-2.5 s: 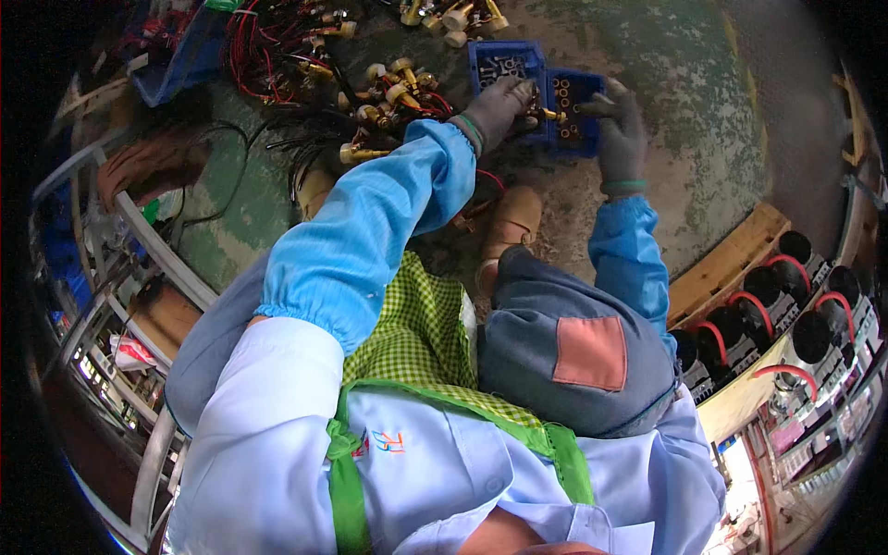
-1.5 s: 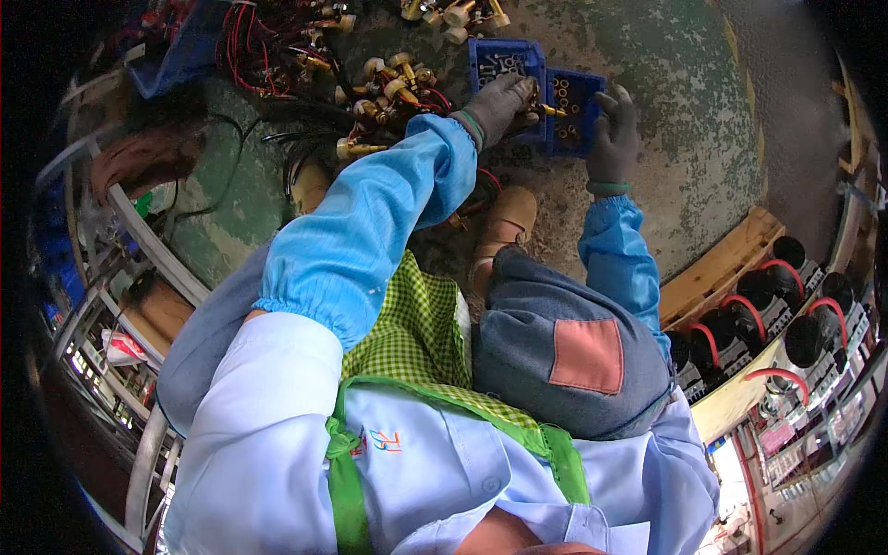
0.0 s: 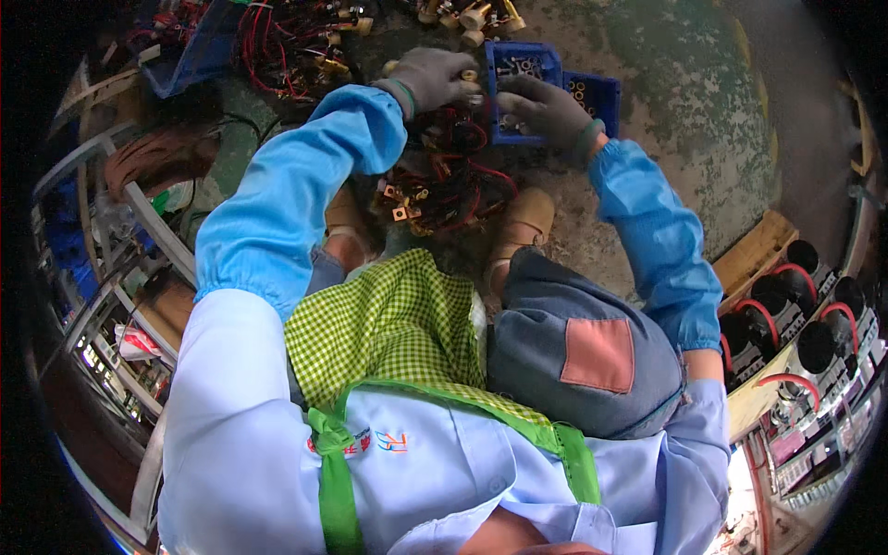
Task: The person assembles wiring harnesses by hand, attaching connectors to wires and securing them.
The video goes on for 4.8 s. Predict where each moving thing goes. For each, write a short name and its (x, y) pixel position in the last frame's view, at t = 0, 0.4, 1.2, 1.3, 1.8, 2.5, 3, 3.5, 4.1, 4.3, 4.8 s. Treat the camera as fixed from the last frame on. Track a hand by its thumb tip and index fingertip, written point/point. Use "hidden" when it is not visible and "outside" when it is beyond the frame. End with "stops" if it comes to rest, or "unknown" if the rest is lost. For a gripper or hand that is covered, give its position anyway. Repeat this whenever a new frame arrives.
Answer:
wired brass connector with cream cap: (468, 75) (496, 84) (559, 110) (557, 111) (557, 106) (549, 107) (491, 90) (511, 102) (509, 100) (509, 102) (510, 117)
left hand: (468, 83)/(466, 65) (506, 94)/(505, 51) (562, 109)/(549, 109) (563, 106)/(551, 112) (565, 106)/(549, 109) (555, 108)/(539, 96) (490, 55)/(464, 69) (523, 81)/(519, 79) (522, 76)/(508, 74) (523, 77)/(507, 73) (520, 71)/(515, 102)
right hand: (504, 99)/(503, 86) (529, 94)/(508, 86) (595, 128)/(600, 100) (606, 130)/(610, 93) (602, 123)/(599, 90) (586, 110)/(572, 109) (535, 119)/(544, 106) (539, 87)/(535, 74) (557, 95)/(554, 59) (557, 99)/(561, 60) (536, 94)/(546, 69)

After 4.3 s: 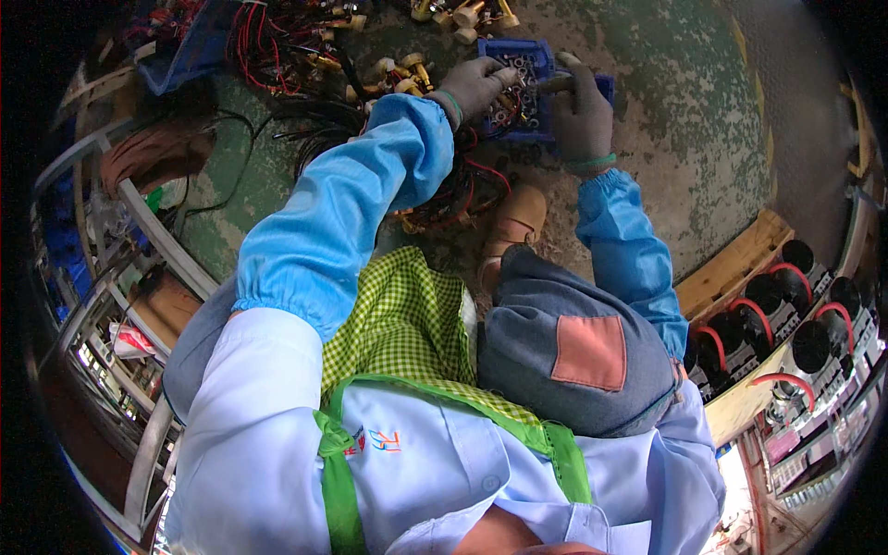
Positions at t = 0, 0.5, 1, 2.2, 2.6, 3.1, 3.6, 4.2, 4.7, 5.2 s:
wired brass connector with cream cap: hidden hidden (418, 65) (418, 76) (489, 67) (550, 101) (557, 99) (558, 99) (483, 53) (490, 102)
left hand: (517, 73)/(502, 70) (514, 68)/(509, 99) (454, 256)/(467, 234) (414, 82)/(420, 50) (493, 80)/(482, 61) (555, 106)/(534, 100) (561, 104)/(537, 100) (562, 101)/(539, 99) (484, 54)/(477, 48) (495, 84)/(502, 53)
right hand: (551, 96)/(556, 57) (530, 91)/(541, 66) (534, 99)/(531, 91) (475, 149)/(472, 132) (558, 87)/(538, 82) (606, 118)/(608, 91) (609, 128)/(603, 88) (601, 108)/(605, 82) (584, 97)/(576, 94) (534, 100)/(530, 97)

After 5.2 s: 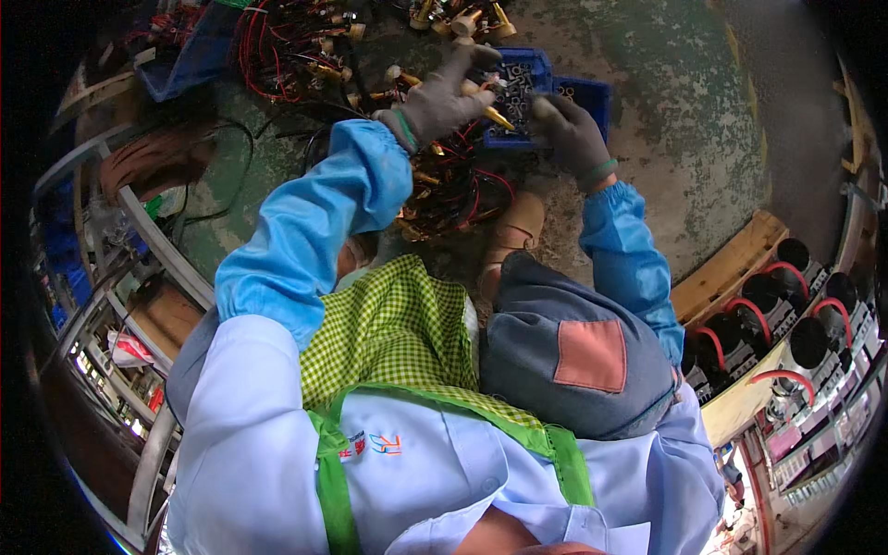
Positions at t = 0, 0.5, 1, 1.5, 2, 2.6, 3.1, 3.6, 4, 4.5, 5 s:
wired brass connector with cream cap: (490, 111) (517, 113) (511, 110) (510, 111) (510, 108) (501, 98) hidden hidden hidden hidden hidden
wired brass connector with cream cap: hidden hidden hidden hidden hidden hidden (404, 81) (404, 81) (409, 91) (409, 73) (521, 106)
left hand: (495, 94)/(501, 62) (524, 93)/(528, 66) (515, 91)/(522, 53) (511, 83)/(505, 33) (537, 68)/(520, 50) (515, 67)/(496, 28) (413, 225)/(419, 209) (333, 132)/(334, 126) (393, 99)/(417, 76) (398, 76)/(402, 47) (529, 118)/(522, 100)
right hand: (532, 109)/(528, 106) (546, 93)/(541, 76) (552, 96)/(558, 65) (535, 99)/(542, 77) (540, 99)/(524, 84) (547, 85)/(525, 83) (486, 149)/(485, 140) (428, 252)/(420, 175) (434, 239)/(430, 169) (481, 180)/(469, 151) (546, 119)/(538, 114)

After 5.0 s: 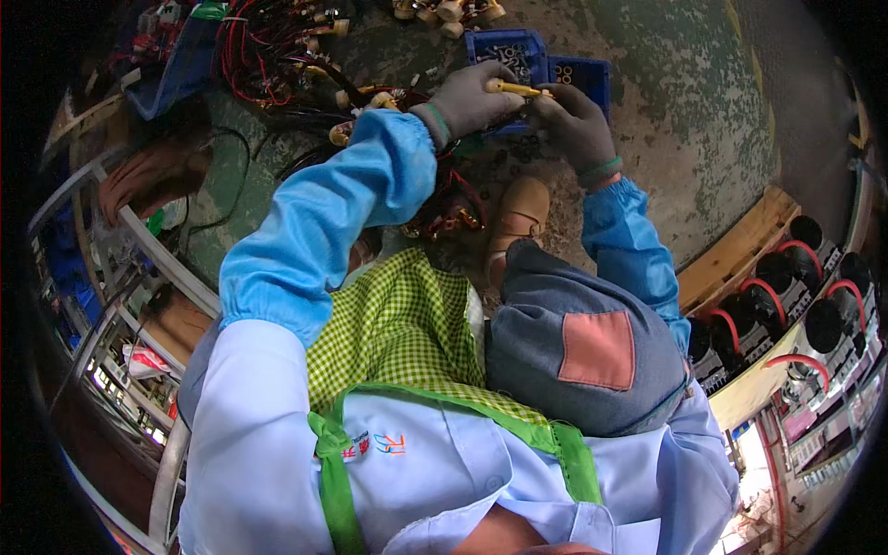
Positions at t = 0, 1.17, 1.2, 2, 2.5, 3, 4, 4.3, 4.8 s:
wired brass connector with cream cap: (512, 87) (537, 90) (538, 93) (538, 92) (479, 65) (515, 99) (503, 97) (501, 92) (471, 98)
left hand: (522, 100)/(514, 82) (544, 106)/(533, 87) (544, 106)/(533, 88) (544, 104)/(533, 86) (474, 51)/(475, 42) (514, 76)/(517, 48) (498, 63)/(504, 33) (496, 66)/(504, 49) (489, 73)/(509, 82)
right hand: (540, 99)/(532, 95) (603, 110)/(603, 77) (604, 109)/(604, 75) (593, 99)/(604, 73) (533, 143)/(530, 138) (543, 73)/(535, 60) (534, 74)/(545, 43) (526, 78)/(537, 50) (540, 78)/(542, 60)

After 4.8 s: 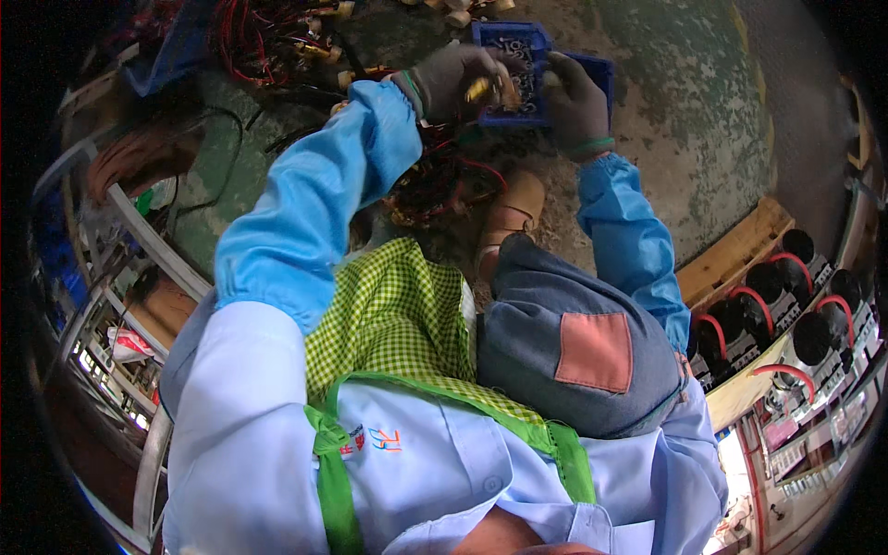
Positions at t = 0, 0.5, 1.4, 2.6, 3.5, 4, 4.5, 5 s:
wired brass connector with cream cap: hidden (370, 103) (362, 96) hidden (551, 88) (552, 86) (553, 86) (500, 66)
left hand: (498, 65)/(517, 76) (360, 235)/(367, 234) (357, 119)/(349, 96) (560, 115)/(557, 86) (562, 98)/(550, 83) (557, 95)/(545, 81) (558, 95)/(545, 81) (498, 73)/(502, 55)
right hand: (549, 74)/(551, 58) (458, 181)/(449, 137) (446, 117)/(447, 105) (550, 112)/(546, 91) (616, 104)/(618, 76) (628, 110)/(641, 72) (612, 96)/(620, 73) (552, 127)/(544, 123)

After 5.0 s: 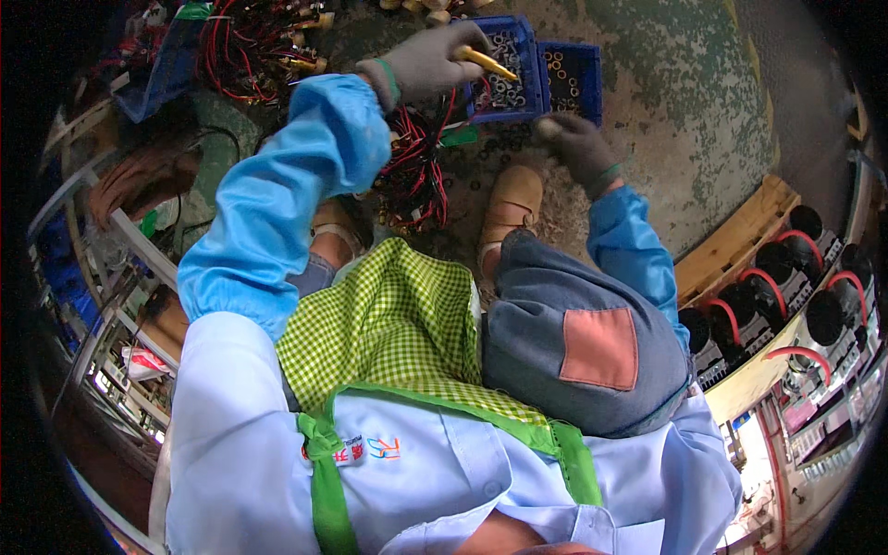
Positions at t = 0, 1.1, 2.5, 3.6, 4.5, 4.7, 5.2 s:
wired brass connector with cream cap: (484, 61) (492, 82) (471, 62) hidden hidden hidden hidden
wired brass connector with cream cap: hidden hidden hidden (383, 66) (484, 75) (494, 71) (496, 73)
left hand: (482, 69)/(485, 50) (490, 55)/(498, 47) (469, 32)/(480, 37) (389, 79)/(370, 50) (488, 88)/(496, 51) (502, 82)/(511, 56) (506, 83)/(506, 63)
right hand: (543, 118)/(536, 116) (529, 66)/(536, 42) (522, 73)/(533, 41) (448, 169)/(443, 122) (497, 93)/(488, 80) (507, 81)/(509, 62) (546, 82)/(547, 51)

